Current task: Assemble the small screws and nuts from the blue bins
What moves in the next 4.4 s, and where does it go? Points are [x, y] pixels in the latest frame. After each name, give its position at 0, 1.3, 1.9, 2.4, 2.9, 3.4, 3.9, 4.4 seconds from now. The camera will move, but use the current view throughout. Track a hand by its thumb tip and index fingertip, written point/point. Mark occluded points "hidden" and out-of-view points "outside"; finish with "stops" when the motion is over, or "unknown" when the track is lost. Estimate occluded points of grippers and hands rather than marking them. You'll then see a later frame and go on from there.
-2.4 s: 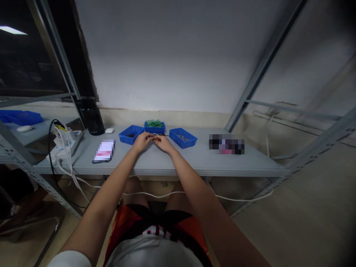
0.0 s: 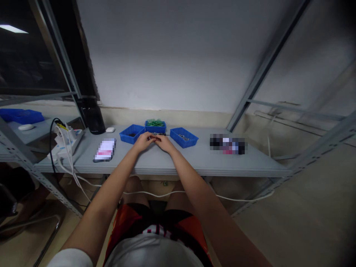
small metal screw with nut: hidden hidden hidden [161, 136] [155, 138] stops
left hand: [155, 139]/[156, 138] [135, 131]/[132, 130] [151, 142]/[153, 139] stops
right hand: [154, 140]/[151, 138] [166, 141]/[164, 137] [167, 140]/[165, 139] [163, 138]/[160, 137] [156, 139]/[153, 139] stops

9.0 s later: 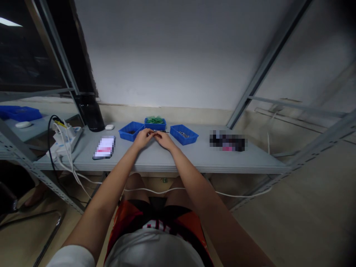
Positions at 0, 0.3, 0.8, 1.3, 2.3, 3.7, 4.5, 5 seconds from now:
left hand: [154, 134]/[155, 133] [153, 136]/[154, 135] [153, 137]/[154, 136] [140, 128]/[138, 128] [154, 139]/[156, 139] [153, 137]/[155, 137] stops
right hand: [155, 136]/[152, 135] [156, 133]/[155, 133] [157, 132]/[156, 133] [163, 138]/[162, 136] [156, 136]/[153, 135] [156, 136]/[153, 136] stops

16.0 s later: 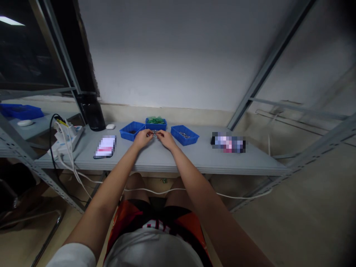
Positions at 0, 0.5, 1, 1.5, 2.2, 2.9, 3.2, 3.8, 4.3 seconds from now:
small metal screw with nut: [155, 133] [155, 133] [154, 133] [155, 135] [154, 135] [155, 135] [154, 133] [154, 133] [146, 127]
left hand: [152, 136]/[154, 134] [152, 136]/[153, 134] [152, 135]/[154, 134] [155, 135]/[155, 134] [154, 137]/[155, 136] [153, 139]/[154, 138] [153, 135]/[154, 133] [152, 133]/[154, 133] [145, 128]/[146, 128]

